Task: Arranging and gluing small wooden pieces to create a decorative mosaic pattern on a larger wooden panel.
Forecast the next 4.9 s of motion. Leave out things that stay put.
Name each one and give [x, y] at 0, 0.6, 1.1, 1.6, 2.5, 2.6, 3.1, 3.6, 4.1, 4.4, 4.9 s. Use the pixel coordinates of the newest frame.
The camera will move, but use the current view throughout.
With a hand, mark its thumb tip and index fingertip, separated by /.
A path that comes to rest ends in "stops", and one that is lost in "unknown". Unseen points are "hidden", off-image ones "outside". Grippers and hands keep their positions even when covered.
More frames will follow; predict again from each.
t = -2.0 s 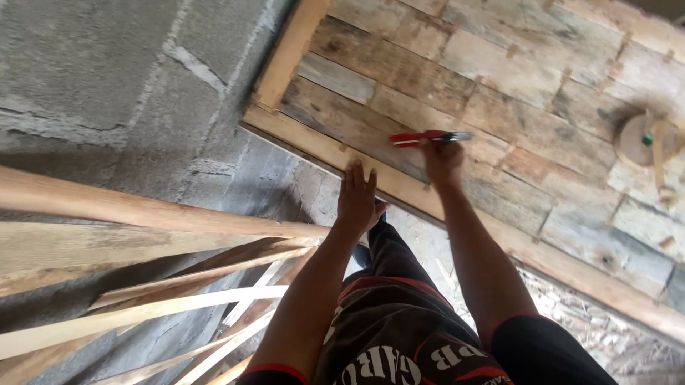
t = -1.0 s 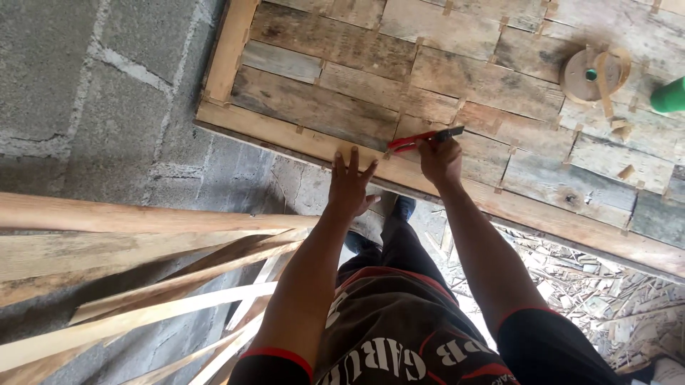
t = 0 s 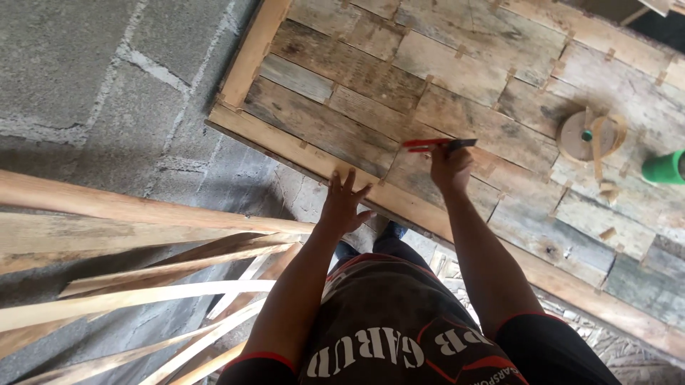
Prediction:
red utility knife: [438, 144] [440, 129] [435, 132] [454, 106] [438, 99] [444, 94] [433, 107] [472, 52] [469, 53] [475, 49] [455, 60]
left hand: [373, 214]/[370, 183] [375, 214]/[371, 182] [375, 212]/[372, 180] [374, 208]/[371, 181] [372, 201]/[370, 179] [371, 200]/[370, 178] [374, 198]/[368, 173] [371, 131]/[365, 98] [366, 120]/[361, 83] [367, 118]/[361, 78] [365, 121]/[359, 75]
right hand: [432, 146]/[446, 157] [432, 130]/[442, 136] [429, 133]/[437, 138] [448, 106]/[453, 113] [433, 102]/[443, 107] [437, 95]/[448, 103] [428, 111]/[435, 112] [464, 52]/[471, 59] [461, 54]/[468, 59] [467, 48]/[473, 55] [448, 62]/[452, 65]

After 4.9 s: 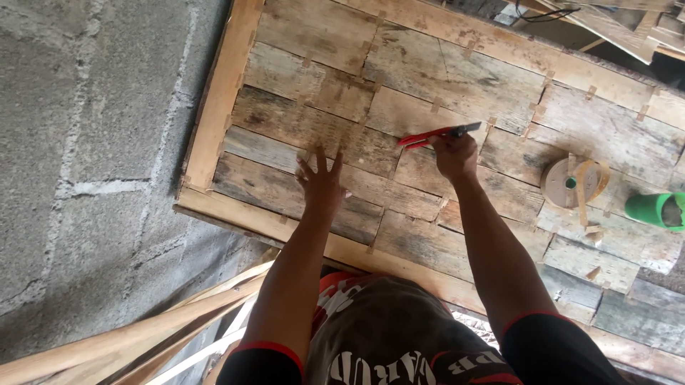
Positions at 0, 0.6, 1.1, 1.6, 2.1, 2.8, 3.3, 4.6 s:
red utility knife: [439, 135] [395, 107] [388, 114] [393, 111] [397, 117] [418, 84] [411, 70] [387, 64]
right hand: [432, 138]/[436, 139] [387, 111]/[397, 114] [382, 119]/[394, 127] [387, 115]/[396, 118] [391, 120]/[395, 127] [412, 84]/[415, 92] [404, 73]/[414, 81] [381, 68]/[394, 72]

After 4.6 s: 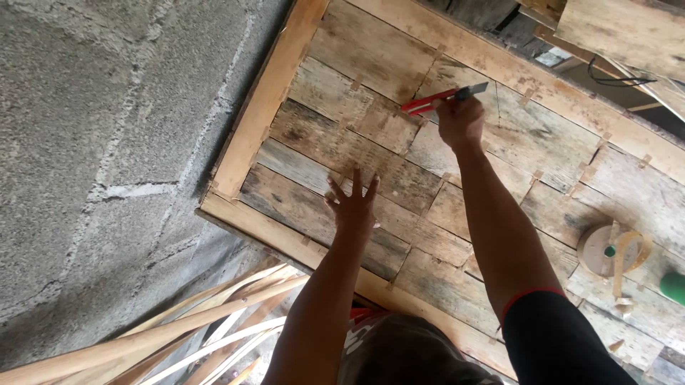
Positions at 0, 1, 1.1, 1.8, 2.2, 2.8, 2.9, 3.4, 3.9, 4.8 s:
red utility knife: [444, 98] [380, 104] [369, 109] [391, 68] [385, 69] [481, 45] [481, 44] [460, 61] [466, 67] [456, 91]
right hand: [438, 101]/[450, 107] [375, 106]/[384, 111] [367, 108]/[379, 113] [388, 70]/[398, 74] [391, 65]/[393, 71] [475, 43]/[485, 47] [474, 43]/[481, 48] [454, 62]/[464, 63] [459, 66]/[466, 70] [451, 91]/[461, 96]

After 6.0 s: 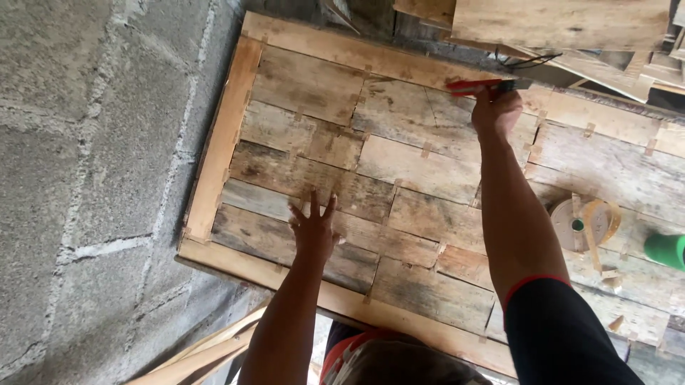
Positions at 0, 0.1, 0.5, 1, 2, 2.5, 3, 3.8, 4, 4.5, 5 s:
red utility knife: [488, 86] [497, 86] [501, 92] [495, 86] [461, 145] [459, 151] [443, 164] [415, 160] [414, 160] [420, 158] [416, 172]
left hand: [341, 236]/[333, 191] [342, 236]/[333, 191] [341, 236]/[333, 191] [341, 239]/[332, 191] [341, 239]/[330, 196] [383, 295]/[383, 278] outside [191, 375]/[207, 356] [180, 382]/[197, 362] outside [373, 363]/[371, 342]
right hand: [478, 87]/[489, 95] [487, 84]/[498, 92] [492, 91]/[498, 94] [487, 85]/[499, 89] [452, 145]/[462, 150] [453, 152]/[465, 159] [435, 166]/[448, 167] [411, 161]/[421, 165] [407, 160]/[419, 163] [412, 159]/[426, 158] [411, 174]/[417, 175]

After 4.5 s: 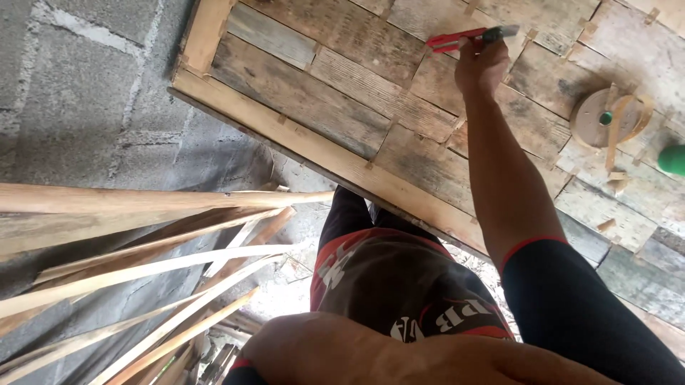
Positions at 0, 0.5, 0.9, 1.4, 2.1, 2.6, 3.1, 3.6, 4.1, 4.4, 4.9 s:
red utility knife: [472, 37] [463, 57] [458, 65] [445, 82] [423, 119] [413, 133] [395, 156] [388, 169] [391, 183] [461, 177] [458, 164]
left hand: [576, 367]/[581, 323] [385, 235]/[386, 216] [370, 227]/[370, 193] [368, 225]/[366, 192] [364, 235]/[363, 195] [361, 236]/[358, 196] [357, 239]/[354, 194] [356, 247]/[352, 196] [352, 246]/[354, 197] [349, 248]/[358, 198] [353, 243]/[362, 194]
right hand: [463, 37]/[479, 40] [456, 59]/[463, 63] [450, 67]/[459, 69] [438, 82]/[447, 88] [416, 120]/[425, 124] [407, 135]/[414, 136] [389, 157]/[397, 159] [385, 171]/[392, 169] [386, 184]/[393, 183] [452, 171]/[456, 177] [449, 161]/[455, 164]

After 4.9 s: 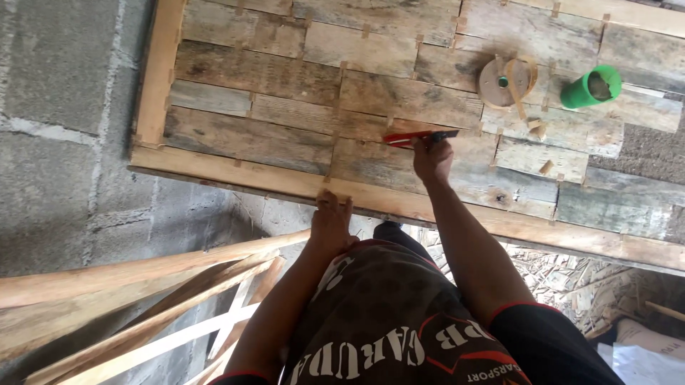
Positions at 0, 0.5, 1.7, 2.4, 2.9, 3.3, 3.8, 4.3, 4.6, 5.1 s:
red utility knife: [421, 137] [428, 134] [369, 166] stops
right hand: [413, 139]/[420, 140] [419, 136]/[424, 140] [415, 147]/[428, 141] [424, 132]/[430, 125] [528, 127]/[528, 124] [546, 124]/[545, 123] [542, 126]/[541, 124] [546, 121]/[549, 115] [423, 149]/[428, 147] [411, 144]/[415, 144]

